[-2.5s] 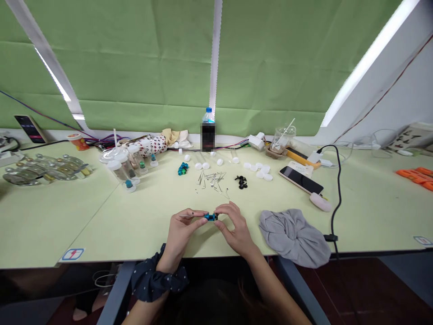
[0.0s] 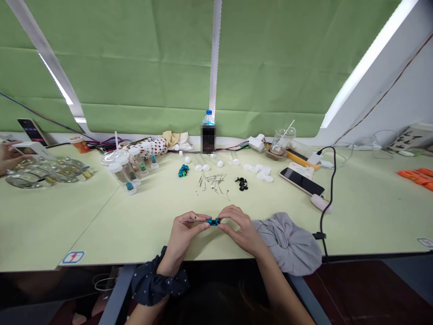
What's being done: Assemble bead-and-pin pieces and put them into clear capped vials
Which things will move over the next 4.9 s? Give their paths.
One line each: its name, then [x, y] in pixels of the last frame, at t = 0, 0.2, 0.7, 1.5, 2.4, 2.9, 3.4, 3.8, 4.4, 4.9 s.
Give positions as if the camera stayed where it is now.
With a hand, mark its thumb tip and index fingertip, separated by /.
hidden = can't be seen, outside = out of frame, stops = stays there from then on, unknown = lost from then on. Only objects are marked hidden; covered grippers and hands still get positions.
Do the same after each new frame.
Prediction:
blue bead-and-pin assembly with black end: [214, 221] [214, 222] [214, 222] [215, 218] [225, 210] [225, 208] [225, 204] [236, 199] [222, 211] [211, 214]
clear vial with white base: [187, 157] [187, 157] [187, 157] [187, 157] [187, 157] [191, 169] [196, 183] [200, 195] [201, 215] [203, 215]
left hand: [209, 225]/[205, 223] [209, 224]/[205, 223] [210, 225]/[207, 222] [215, 223]/[216, 222] [216, 193]/[215, 181] [188, 154]/[185, 157] unknown
right hand: [219, 226]/[217, 221] [219, 228]/[218, 219] [219, 228]/[218, 221] [224, 227]/[224, 210] [237, 213]/[235, 207] [236, 211]/[236, 205] [240, 208]/[239, 202] [262, 201]/[256, 197] [250, 203]/[239, 202] [238, 208]/[229, 206]

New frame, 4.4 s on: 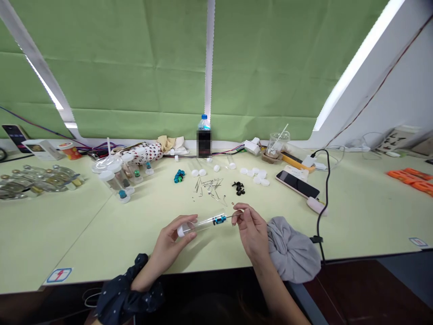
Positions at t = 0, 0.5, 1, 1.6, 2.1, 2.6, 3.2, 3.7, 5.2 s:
blue bead-and-pin assembly with black end: [219, 219] [208, 223] [199, 227] [184, 232] [173, 226] [171, 226] stops
clear vial with white base: [198, 225] [200, 225] [198, 226] [193, 226] [181, 217] [178, 215] stops
left hand: [195, 233]/[198, 218] [194, 234]/[195, 220] [193, 235]/[194, 220] [189, 234]/[191, 220] [180, 226]/[179, 213] [178, 226]/[177, 213] stops
right hand: [247, 209]/[237, 209] [236, 215]/[226, 214] unknown

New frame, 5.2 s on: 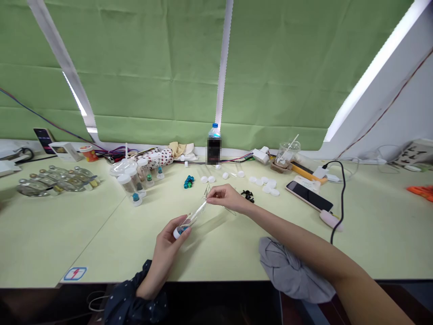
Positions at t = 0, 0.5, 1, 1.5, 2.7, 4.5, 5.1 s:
blue bead-and-pin assembly with black end: [182, 229] [182, 229] [183, 230] [183, 230] [188, 237] hidden hidden
clear vial with white base: [192, 218] [193, 217] [193, 218] [194, 218] [199, 224] hidden [129, 196]
white vial cap: hidden hidden hidden [217, 193] [217, 208] hidden [121, 185]
left hand: [190, 228]/[189, 217] [191, 229]/[188, 217] [190, 228]/[188, 218] [191, 229]/[189, 218] [195, 237]/[193, 223] unknown
right hand: [208, 201]/[208, 202] [237, 180]/[235, 179] [250, 180]/[248, 176] [219, 196]/[223, 192] [219, 218]/[210, 204] [211, 183]/[207, 178] [205, 180]/[201, 178]

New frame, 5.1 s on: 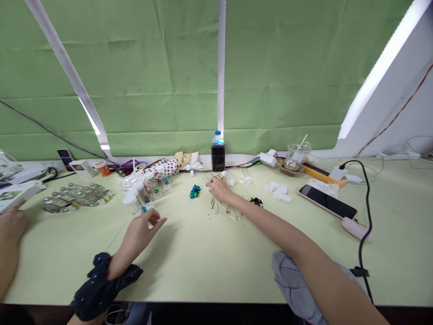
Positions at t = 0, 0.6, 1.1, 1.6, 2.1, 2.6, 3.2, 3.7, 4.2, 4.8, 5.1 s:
blue metallic bead: hidden hidden [193, 190] [203, 188] [206, 191] [207, 192] [207, 195] [208, 196] [210, 195] [206, 191] [206, 190]
thin bent metal pin: hidden hidden hidden hidden [215, 193] [213, 182] [211, 182] [210, 187] [212, 187] [205, 185] [205, 184]
left hand: [165, 219]/[159, 220] [196, 196]/[193, 193] [196, 190]/[194, 190] [205, 188]/[204, 188] [208, 192]/[207, 191] [211, 193]/[208, 193] [211, 197]/[208, 195] [212, 198]/[211, 196] [209, 196]/[214, 193] [206, 192]/[208, 189] [206, 191]/[208, 189]
right hand: [211, 189]/[207, 187] [230, 199]/[229, 198] [220, 196]/[221, 197] [218, 195]/[219, 199] [219, 193]/[220, 196] [220, 183]/[221, 185] [217, 185]/[218, 187] [217, 188]/[217, 190] [217, 185]/[218, 186] [217, 208]/[217, 206] [217, 209]/[218, 208]

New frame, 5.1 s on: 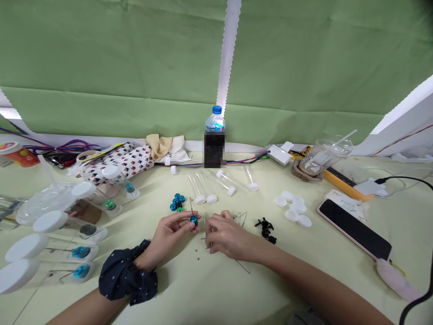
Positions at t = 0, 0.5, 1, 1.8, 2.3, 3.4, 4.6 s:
right hand: [210, 250]/[211, 248] [221, 240]/[215, 246] [221, 223]/[223, 229] [232, 225]/[232, 236] [238, 228]/[229, 229] [227, 241]/[212, 247] [227, 240]/[214, 248]

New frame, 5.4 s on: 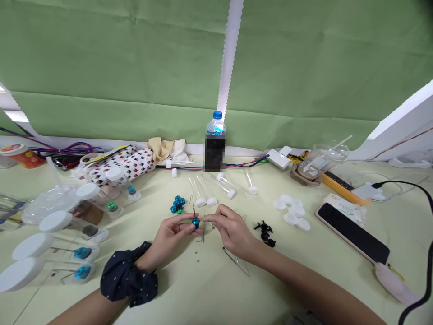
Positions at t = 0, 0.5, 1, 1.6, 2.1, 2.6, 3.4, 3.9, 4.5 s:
blue metallic bead: [196, 222] [193, 226] [195, 226] [196, 226] [196, 227] [195, 228] [196, 229] stops
thin bent metal pin: [194, 207] [192, 211] [196, 211] [195, 212] [195, 212] [195, 214] [194, 216] stops
left hand: [194, 227]/[198, 216] [197, 231]/[194, 224] [197, 232]/[192, 226] [197, 232]/[195, 224] [199, 234]/[192, 228] [200, 236]/[191, 229] [201, 238]/[191, 232] [201, 240]/[191, 234] [202, 241]/[192, 236]
right hand: [217, 223]/[203, 220] [214, 226]/[201, 224] [213, 228]/[198, 226] [213, 228]/[198, 224] [213, 227]/[198, 224] [211, 226]/[206, 230] stops

